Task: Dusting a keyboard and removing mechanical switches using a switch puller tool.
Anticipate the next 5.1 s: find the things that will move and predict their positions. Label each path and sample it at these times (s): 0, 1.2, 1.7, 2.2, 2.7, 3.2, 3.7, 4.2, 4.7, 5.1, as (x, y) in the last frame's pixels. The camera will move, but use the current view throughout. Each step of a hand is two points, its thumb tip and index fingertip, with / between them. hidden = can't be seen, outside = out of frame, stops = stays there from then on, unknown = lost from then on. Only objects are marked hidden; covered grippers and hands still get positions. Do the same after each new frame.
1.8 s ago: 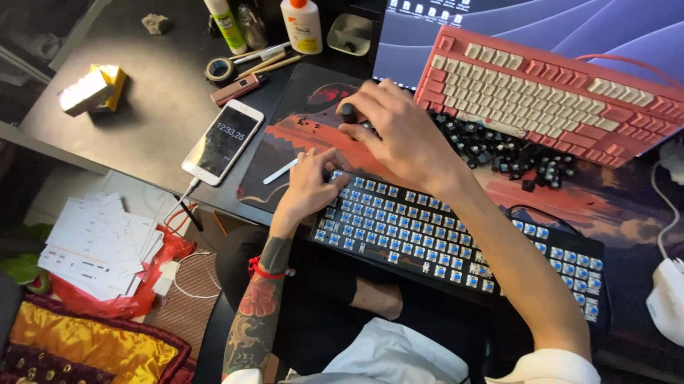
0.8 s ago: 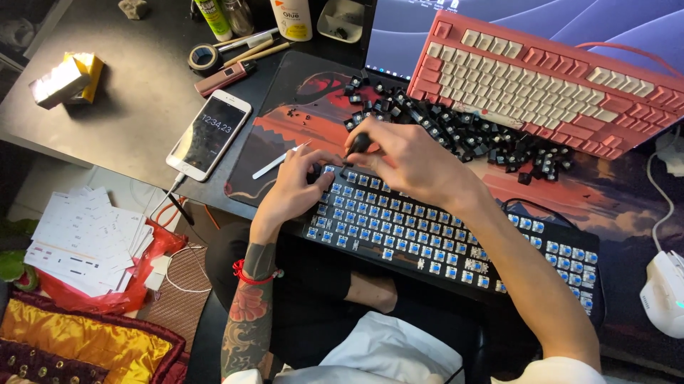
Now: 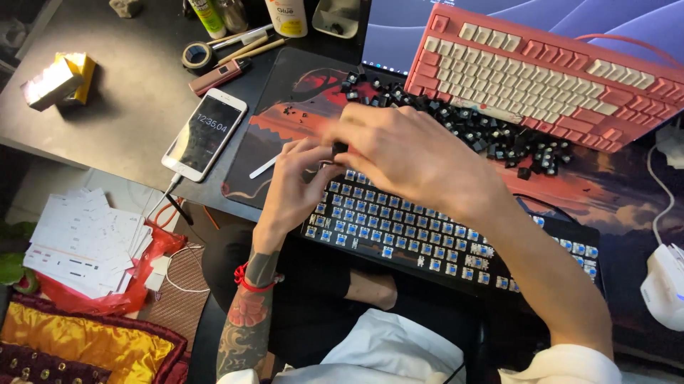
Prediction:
black-handled screwdriver: (339, 150) (337, 155) (342, 148) (346, 149) (315, 85) (307, 97) (347, 159) (343, 172) (325, 170) (313, 168)
silver tweezers: (266, 166) (266, 166) (266, 166) (266, 166) (283, 154) (268, 155) (261, 168) stops
left hand: (340, 166)/(343, 162) (355, 173)/(340, 155) (352, 173)/(343, 151) (328, 169)/(339, 134) (280, 163)/(276, 155) (284, 157)/(280, 143) (317, 210)/(315, 200) (314, 205)/(312, 200) (311, 206)/(309, 208) (310, 208)/(309, 206)
right hand: (331, 169)/(325, 136) (337, 170)/(350, 148) (334, 169)/(354, 149) (334, 167)/(357, 149) (313, 93)/(316, 93) (314, 105)/(315, 96) (329, 171)/(332, 178) (327, 186)/(334, 187) (319, 187)/(317, 187) (319, 190)/(320, 192)

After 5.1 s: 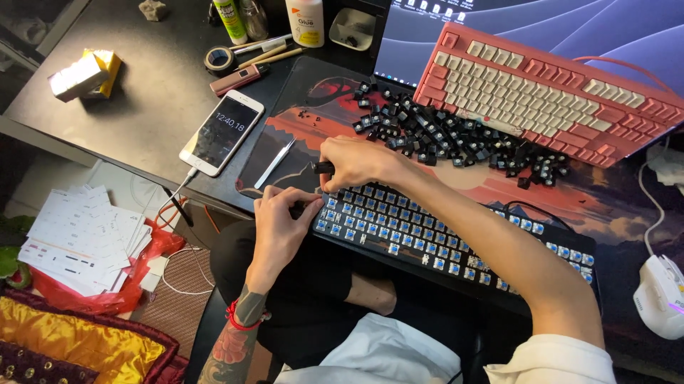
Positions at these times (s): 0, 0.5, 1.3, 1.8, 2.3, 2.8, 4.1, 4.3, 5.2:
black-handled screwdriver: (324, 167) (321, 168) (340, 143) (360, 148) (358, 150) (351, 159) (322, 173) (321, 168) (335, 168)
left hand: (321, 203)/(319, 202) (321, 204)/(319, 202) (322, 203)/(323, 192) (323, 205)/(324, 202) (323, 205)/(326, 200) (323, 205)/(325, 201) (332, 184)/(322, 168) (324, 181)/(324, 172) (335, 188)/(331, 175)
right hand: (328, 189)/(328, 191) (331, 186)/(335, 186) (327, 151)/(336, 161) (351, 147)/(344, 157) (349, 149)/(342, 161) (338, 164)/(336, 169) (313, 185)/(330, 170) (316, 186)/(316, 172) (327, 182)/(319, 170)

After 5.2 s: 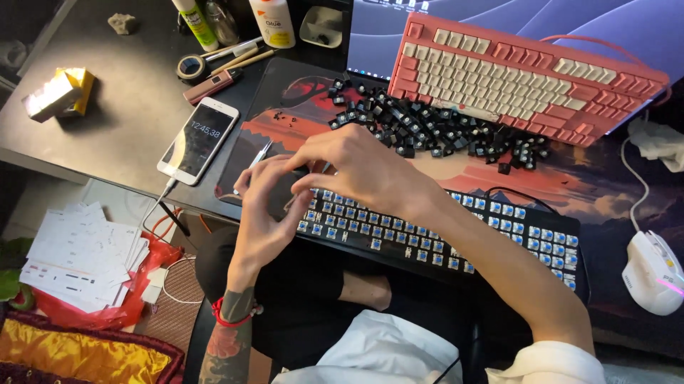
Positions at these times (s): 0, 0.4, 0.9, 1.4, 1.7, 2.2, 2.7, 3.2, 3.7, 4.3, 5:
black-handled screwdriver: (302, 171) (294, 177) (295, 172) (297, 171) (297, 173) (298, 175) (298, 173) (293, 176) (291, 92) (292, 119) (405, 166)
left hand: (307, 191)/(301, 178) (300, 184)/(303, 188) (303, 181)/(296, 181) (305, 181)/(295, 179) (308, 187)/(294, 175) (309, 193)/(296, 174) (309, 189)/(304, 180) (298, 187)/(305, 184) (304, 195)/(302, 194) stops
right hand: (293, 186)/(285, 175) (282, 189)/(268, 178) (278, 194)/(285, 176) (283, 189)/(288, 168) (286, 189)/(298, 171) (285, 193)/(302, 172) (289, 191)/(297, 177) (295, 189)/(292, 179) (279, 100)/(280, 96) (288, 126)/(291, 115) (388, 173)/(390, 177)

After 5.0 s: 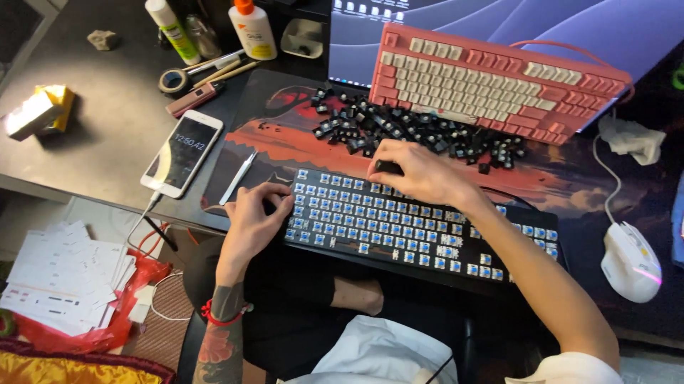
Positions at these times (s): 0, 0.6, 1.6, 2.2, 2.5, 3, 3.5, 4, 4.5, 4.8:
black-handled screwdriver: (389, 167) (384, 168) (402, 162) (408, 162) (402, 165) (400, 166) (382, 162) (376, 163) (375, 163) (381, 156)
left hand: (297, 201)/(293, 196) (296, 201)/(293, 195) (326, 206)/(339, 190) (353, 210)/(360, 194) (338, 197)/(339, 192) (329, 186)/(336, 192) (383, 191)/(373, 157) (374, 177)/(376, 166) (370, 173)/(370, 167) (379, 177)/(373, 164)
right hand: (373, 175)/(376, 179) (370, 183)/(373, 185) (386, 164)/(382, 165) (402, 162)/(395, 161) (393, 165)/(386, 163) (392, 168)/(385, 165) (363, 176)/(390, 173) (374, 167)/(363, 159) (374, 162)/(365, 152) (374, 168)/(382, 153)

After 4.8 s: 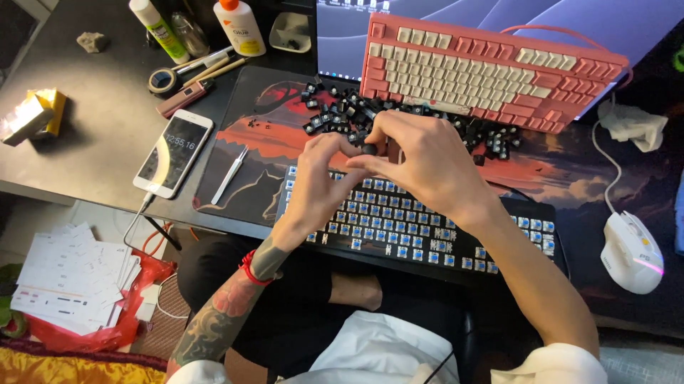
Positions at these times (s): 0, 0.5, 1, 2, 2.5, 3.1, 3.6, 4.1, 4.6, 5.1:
black-handled screwdriver: (368, 151) (361, 165) (364, 165) (371, 161) (370, 158) (369, 166) (461, 156) (455, 250) (451, 272) (452, 292)
left hand: (368, 173)/(362, 160) (365, 181)/(356, 163) (374, 186)/(364, 159) (378, 184)/(371, 160) (371, 180)/(370, 162) (312, 169)/(320, 136) (252, 109)/(250, 106) (332, 165)/(336, 151) (405, 247)/(410, 246) (399, 260)/(405, 257)
right hand: (360, 163)/(367, 148) (349, 180)/(362, 162) (355, 178)/(366, 163) (364, 168)/(369, 154) (359, 168)/(363, 156) (354, 179)/(375, 163) (450, 139)/(464, 131) (420, 240)/(418, 228) (413, 259)/(409, 247) (416, 267)/(408, 255)

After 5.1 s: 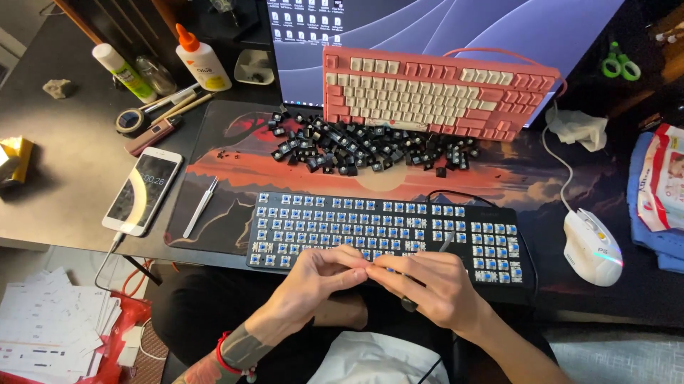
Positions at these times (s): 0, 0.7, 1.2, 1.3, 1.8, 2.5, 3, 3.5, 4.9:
black-handled screwdriver: (414, 299) (412, 201) (400, 199) (398, 200) (398, 206) (419, 185) (410, 184) (410, 184) (385, 189)
left hand: (366, 273)/(372, 270) (361, 269)/(354, 236) (360, 273)/(351, 249) (359, 273)/(350, 250) (358, 273)/(343, 270) (357, 271)/(343, 270) (357, 272)/(341, 272) (357, 272)/(339, 273) (378, 199)/(384, 187)
right hand: (378, 278)/(369, 266) (387, 204)/(387, 203) (377, 204)/(378, 203) (376, 204)/(378, 204) (376, 208)/(378, 206) (417, 181)/(413, 181) (411, 180)/(408, 180) (411, 180)/(408, 181) (384, 193)/(370, 177)

